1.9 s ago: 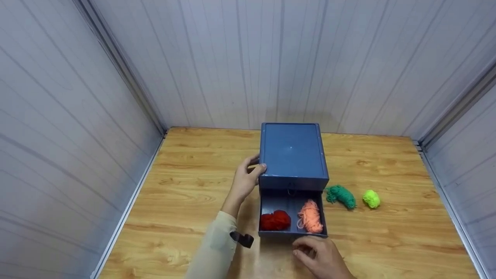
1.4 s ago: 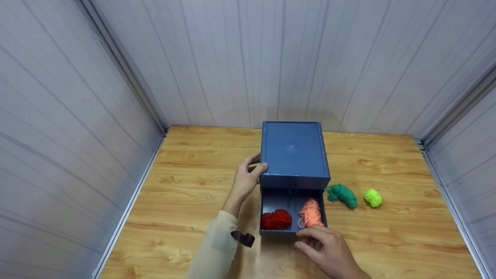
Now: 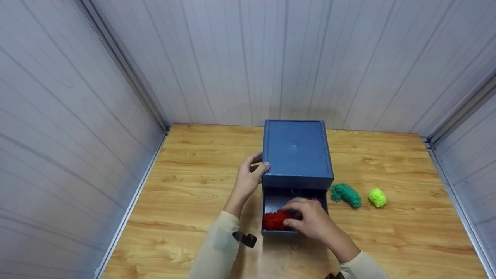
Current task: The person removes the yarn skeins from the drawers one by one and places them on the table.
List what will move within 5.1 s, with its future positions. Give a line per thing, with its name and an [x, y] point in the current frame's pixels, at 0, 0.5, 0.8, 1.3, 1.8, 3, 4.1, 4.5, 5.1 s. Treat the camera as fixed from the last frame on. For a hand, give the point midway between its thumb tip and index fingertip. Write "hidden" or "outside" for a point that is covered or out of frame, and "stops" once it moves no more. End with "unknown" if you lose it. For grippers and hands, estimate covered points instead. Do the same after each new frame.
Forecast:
red yarn skein: [277, 220] [278, 221] [278, 221] [286, 217] [297, 213] [341, 203] [344, 213] [344, 213] [350, 217]
right hand: [280, 215] [277, 219] [278, 218] [285, 214] [298, 208] [344, 200] [347, 209] [348, 209] [339, 201]

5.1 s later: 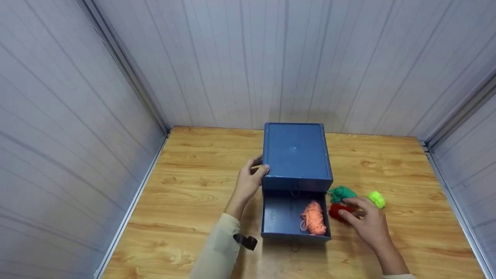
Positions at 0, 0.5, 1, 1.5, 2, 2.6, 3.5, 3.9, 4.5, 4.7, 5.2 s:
salmon orange yarn skein: [313, 219] [313, 219] [313, 219] [311, 221] [307, 223] [310, 223] [317, 208] [331, 205] [355, 205] [362, 207] [374, 213]
right hand: [338, 204] [321, 206] [307, 213] [307, 212] [298, 215] [304, 215] [322, 200] [337, 197] [364, 198] [371, 200] [384, 207]

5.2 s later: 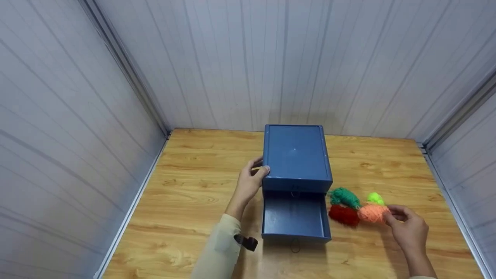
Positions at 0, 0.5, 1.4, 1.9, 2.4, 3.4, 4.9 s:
right hand: [383, 208] [384, 213] [378, 210] [358, 213] [338, 219] [308, 244] [289, 248]

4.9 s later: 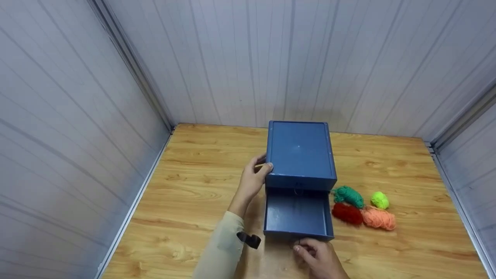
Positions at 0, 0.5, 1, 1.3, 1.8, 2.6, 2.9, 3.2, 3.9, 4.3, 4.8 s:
blue plastic drawer: [298, 215] [300, 211] [299, 206] [299, 203] [298, 199] [298, 193] stops
right hand: [291, 245] [294, 240] [295, 229] [294, 223] [293, 212] [294, 202] [294, 202] [295, 204] [291, 210] [290, 211] [290, 220]

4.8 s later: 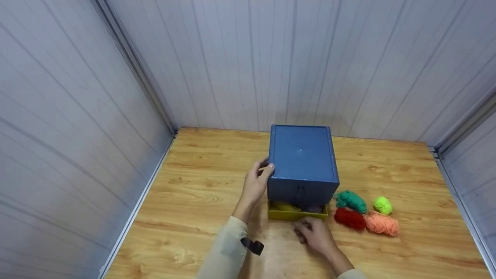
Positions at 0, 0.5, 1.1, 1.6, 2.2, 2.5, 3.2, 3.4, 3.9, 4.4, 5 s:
yellow plastic drawer: [298, 212] [298, 216] [298, 222] [298, 226] stops
purple yarn skein: [312, 208] [312, 208] [312, 208] [312, 208] [312, 208] [312, 208] [312, 208] [312, 208] [303, 233] [298, 231] [297, 231]
right hand: [292, 224] [294, 235] [292, 250] [293, 258] [295, 261] [298, 259] [306, 234] [304, 233] [301, 230] [299, 228] [294, 228]

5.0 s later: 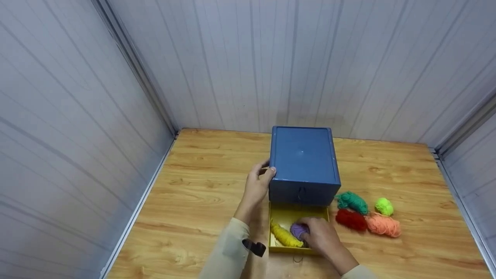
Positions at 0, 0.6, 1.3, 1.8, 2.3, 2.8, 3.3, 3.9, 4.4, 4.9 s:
purple yarn skein: [301, 232] [302, 233] [310, 225] [323, 222] [340, 226] [347, 231] [348, 234] stops
right hand: [296, 229] [296, 228] [305, 219] [320, 215] [337, 216] [344, 225] [346, 228] [340, 221] [326, 217] [306, 227]

